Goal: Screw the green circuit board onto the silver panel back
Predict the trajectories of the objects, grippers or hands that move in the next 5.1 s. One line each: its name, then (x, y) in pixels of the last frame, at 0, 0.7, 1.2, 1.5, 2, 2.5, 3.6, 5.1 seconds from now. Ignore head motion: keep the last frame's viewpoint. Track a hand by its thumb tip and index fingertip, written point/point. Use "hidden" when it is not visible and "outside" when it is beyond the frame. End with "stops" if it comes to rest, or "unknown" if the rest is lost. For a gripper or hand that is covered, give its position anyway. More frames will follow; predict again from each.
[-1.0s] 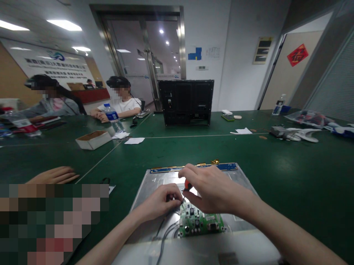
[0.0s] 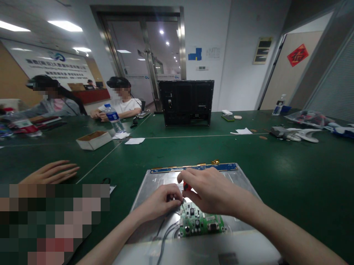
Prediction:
red-handled screwdriver: (186, 189) (185, 188) (187, 190) (188, 188) (187, 186) (180, 184) (183, 184) (183, 183)
right hand: (186, 191)/(183, 186) (187, 191)/(182, 184) (181, 197)/(187, 188) (181, 190)/(190, 189) (184, 187)/(186, 183) (174, 189)/(178, 181) (177, 187)/(180, 179) (175, 186)/(181, 179)

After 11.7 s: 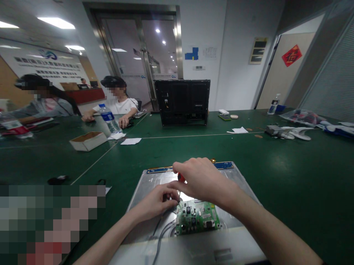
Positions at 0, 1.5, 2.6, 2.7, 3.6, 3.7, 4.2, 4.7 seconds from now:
right hand: (172, 182)/(180, 178) (171, 186)/(177, 179) (173, 179)/(178, 173) (176, 181)/(177, 173) (179, 183)/(180, 175) (177, 186)/(179, 176) (173, 186)/(178, 175) (171, 183)/(177, 178)

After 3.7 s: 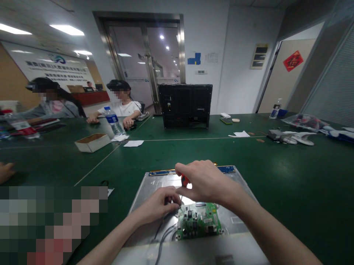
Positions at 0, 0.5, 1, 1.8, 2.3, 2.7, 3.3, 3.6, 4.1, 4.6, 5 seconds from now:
right hand: (179, 189)/(182, 179) (176, 188)/(180, 178) (174, 186)/(180, 181) (174, 183)/(180, 176) (174, 183)/(180, 177) (173, 184)/(179, 177) (174, 183)/(179, 177) (177, 186)/(179, 176) (177, 185)/(180, 180) (178, 185)/(179, 179) (180, 187)/(177, 180)

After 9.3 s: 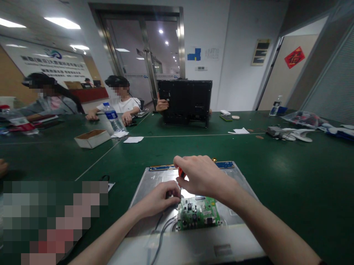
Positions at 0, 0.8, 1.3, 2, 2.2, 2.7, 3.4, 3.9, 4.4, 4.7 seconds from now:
right hand: (181, 178)/(180, 173) (173, 179)/(178, 173) (174, 178)/(179, 173) (177, 181)/(179, 175) (175, 178)/(180, 174) (179, 177)/(179, 174) (174, 178)/(179, 173) (180, 176)/(179, 172) (179, 177)/(178, 172) (177, 177)/(179, 173)

